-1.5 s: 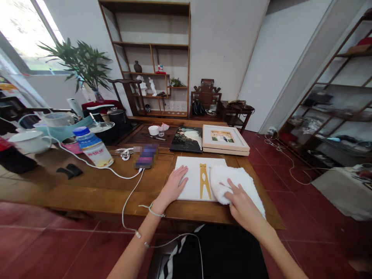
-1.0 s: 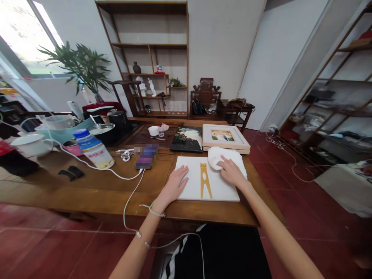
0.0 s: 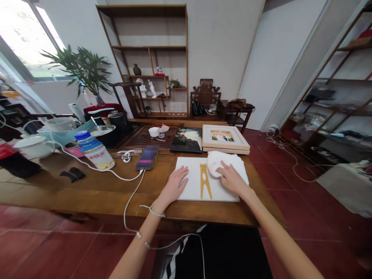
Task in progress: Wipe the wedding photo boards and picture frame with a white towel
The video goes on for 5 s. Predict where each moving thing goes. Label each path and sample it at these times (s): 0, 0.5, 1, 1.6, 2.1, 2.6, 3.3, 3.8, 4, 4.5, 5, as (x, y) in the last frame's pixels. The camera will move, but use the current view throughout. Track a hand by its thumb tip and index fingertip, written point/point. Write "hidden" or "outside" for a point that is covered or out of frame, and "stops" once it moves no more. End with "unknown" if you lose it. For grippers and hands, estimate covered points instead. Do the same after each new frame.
white towel: (227, 167) (225, 186) (218, 170) (218, 191) (215, 169) (214, 199) (206, 173) (207, 188) (209, 171) (198, 160) (227, 161)
left hand: (187, 179)/(191, 172) (187, 179)/(191, 171) (188, 179)/(191, 171) (187, 179)/(191, 172) (187, 179)/(191, 172) (187, 179)/(191, 171) (184, 174)/(187, 165) (184, 174)/(189, 169) stops
right hand: (226, 178)/(215, 174) (220, 200)/(207, 192) (212, 183)/(202, 175) (214, 212)/(200, 205) (210, 181)/(199, 175) (204, 217)/(194, 211) (200, 190)/(191, 186) (218, 206)/(204, 213) (219, 183)/(210, 187) (198, 170)/(188, 169) (226, 169)/(216, 167)

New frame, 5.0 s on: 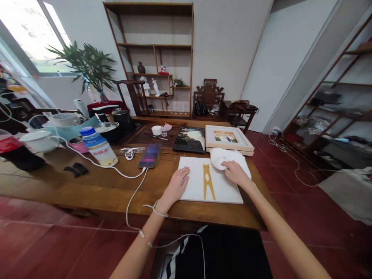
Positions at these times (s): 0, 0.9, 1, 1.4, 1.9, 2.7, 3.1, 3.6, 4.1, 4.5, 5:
white towel: (230, 163) (230, 167) (228, 164) (235, 188) (230, 169) (233, 182) (232, 177) (230, 178) (224, 177) stops
right hand: (229, 170)/(219, 168) (227, 178)/(217, 174) (226, 174)/(216, 170) (236, 206)/(223, 203) (228, 181)/(218, 176) (233, 199)/(220, 195) (228, 191)/(217, 186) (227, 191)/(215, 185) (223, 193)/(210, 189) stops

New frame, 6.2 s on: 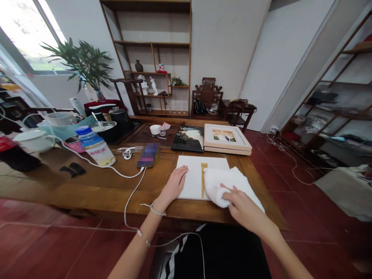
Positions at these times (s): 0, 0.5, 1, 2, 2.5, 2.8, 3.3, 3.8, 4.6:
white towel: (232, 188) (233, 165) (236, 189) (232, 185) (228, 171) (226, 168) (226, 171) (228, 174) (228, 178)
right hand: (236, 207)/(222, 206) (228, 175)/(219, 169) (236, 207)/(222, 204) (230, 202)/(217, 197) (226, 184)/(214, 179) (223, 179)/(212, 175) (223, 183)/(212, 176) (225, 190)/(215, 185) (226, 194)/(214, 190)

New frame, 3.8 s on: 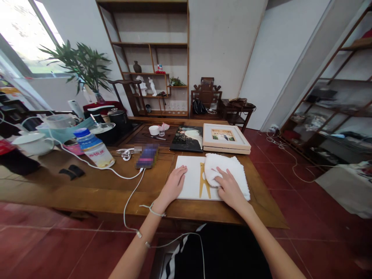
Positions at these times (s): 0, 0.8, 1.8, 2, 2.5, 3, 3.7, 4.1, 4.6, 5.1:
white towel: (227, 174) (227, 177) (229, 184) (231, 176) (224, 186) (205, 175) (206, 167) (211, 185) (201, 160) (234, 182)
left hand: (184, 176)/(189, 170) (184, 176)/(189, 170) (184, 176)/(189, 170) (184, 176)/(189, 170) (184, 176)/(190, 170) (183, 174)/(188, 169) (183, 172)/(185, 162) (184, 174)/(187, 165) (185, 176)/(189, 169) (185, 176)/(189, 170)
right hand: (225, 189)/(214, 184) (225, 193)/(214, 189) (229, 202)/(218, 200) (228, 190)/(217, 185) (223, 205)/(210, 205) (196, 190)/(188, 186) (200, 181)/(192, 178) (216, 201)/(204, 204) (195, 169)/(188, 165) (235, 198)/(223, 196)

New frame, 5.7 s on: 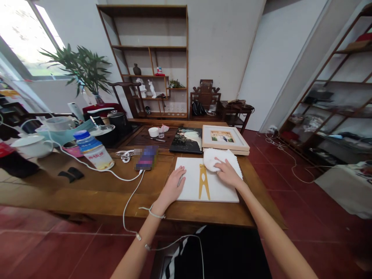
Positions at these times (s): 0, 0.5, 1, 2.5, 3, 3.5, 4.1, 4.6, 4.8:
white towel: (223, 163) (231, 194) (226, 166) (218, 170) (213, 196) (210, 165) (209, 175) (209, 198) (207, 184)
right hand: (222, 174)/(212, 171) (236, 215)/(221, 214) (224, 178)/(215, 175) (212, 182)/(203, 177) (211, 217)/(200, 216) (205, 178)/(196, 174) (205, 190)/(196, 186) (209, 218)/(195, 219) (212, 200)/(199, 202)

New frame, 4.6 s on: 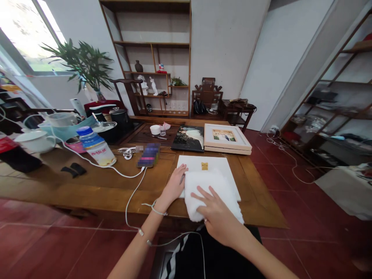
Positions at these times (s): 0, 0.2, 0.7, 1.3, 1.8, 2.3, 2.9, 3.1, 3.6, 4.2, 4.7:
white towel: (212, 196) (209, 182) (201, 185) (205, 160) (225, 161) (236, 192) (230, 171) (233, 184) (228, 166) (229, 172) (234, 190)
left hand: (185, 176)/(190, 170) (186, 176)/(190, 170) (182, 171)/(183, 158) (187, 175)/(190, 168) stops
right hand: (211, 216)/(197, 217) (214, 199)/(201, 200) (204, 203)/(191, 206) (201, 170)/(192, 167) (225, 171)/(215, 169) (238, 210)/(224, 209) (227, 183)/(217, 179) (231, 199)/(219, 196) (225, 179)/(216, 174) (224, 183)/(214, 177) (233, 207)/(221, 206)

